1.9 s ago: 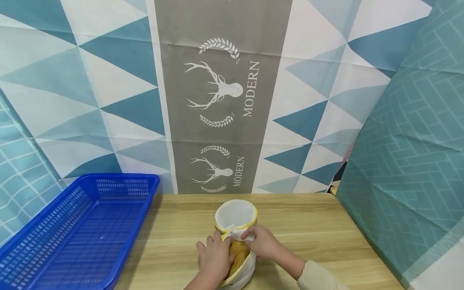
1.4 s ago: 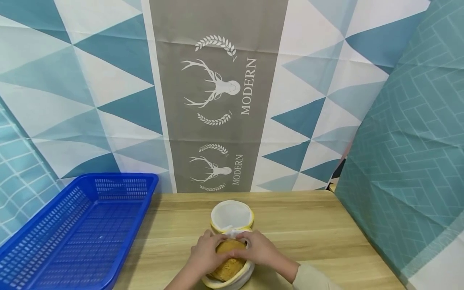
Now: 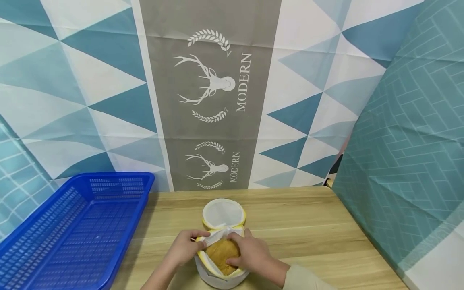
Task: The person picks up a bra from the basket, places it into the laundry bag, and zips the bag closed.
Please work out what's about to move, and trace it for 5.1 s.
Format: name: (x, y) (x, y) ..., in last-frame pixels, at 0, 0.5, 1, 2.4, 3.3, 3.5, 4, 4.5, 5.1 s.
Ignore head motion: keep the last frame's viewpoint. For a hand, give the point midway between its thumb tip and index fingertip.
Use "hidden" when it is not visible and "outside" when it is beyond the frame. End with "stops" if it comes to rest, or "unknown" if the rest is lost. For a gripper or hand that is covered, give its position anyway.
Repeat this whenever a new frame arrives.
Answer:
mustard yellow bra: (222, 255) (225, 255) (225, 254) (224, 245) (227, 240) stops
left hand: (203, 243) (216, 248) (209, 238) (217, 254) (197, 231) (197, 221) stops
right hand: (221, 254) (221, 254) (223, 259) (237, 249) (245, 231) (246, 221) stops

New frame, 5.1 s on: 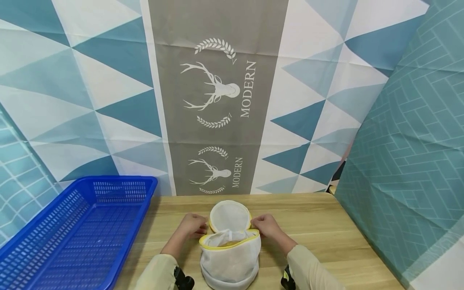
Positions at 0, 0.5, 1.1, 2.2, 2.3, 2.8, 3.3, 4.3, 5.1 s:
right hand: (248, 225) (246, 225) (245, 220) (246, 213) (246, 213) (246, 213) (246, 216) (248, 222) (250, 227)

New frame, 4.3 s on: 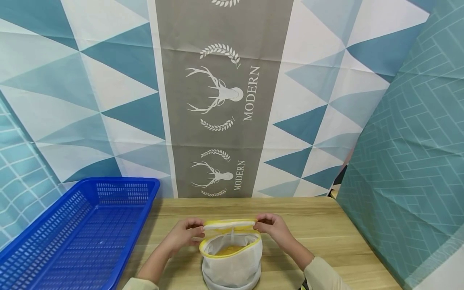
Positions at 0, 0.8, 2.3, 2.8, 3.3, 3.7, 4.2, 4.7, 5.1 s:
left hand: (200, 230) (202, 233) (207, 231) (206, 225) (223, 224) (224, 226) (221, 223) (216, 220) (218, 217)
right hand: (250, 225) (252, 230) (233, 222) (229, 228) (230, 228) (229, 227) (226, 223) (227, 224) (224, 217)

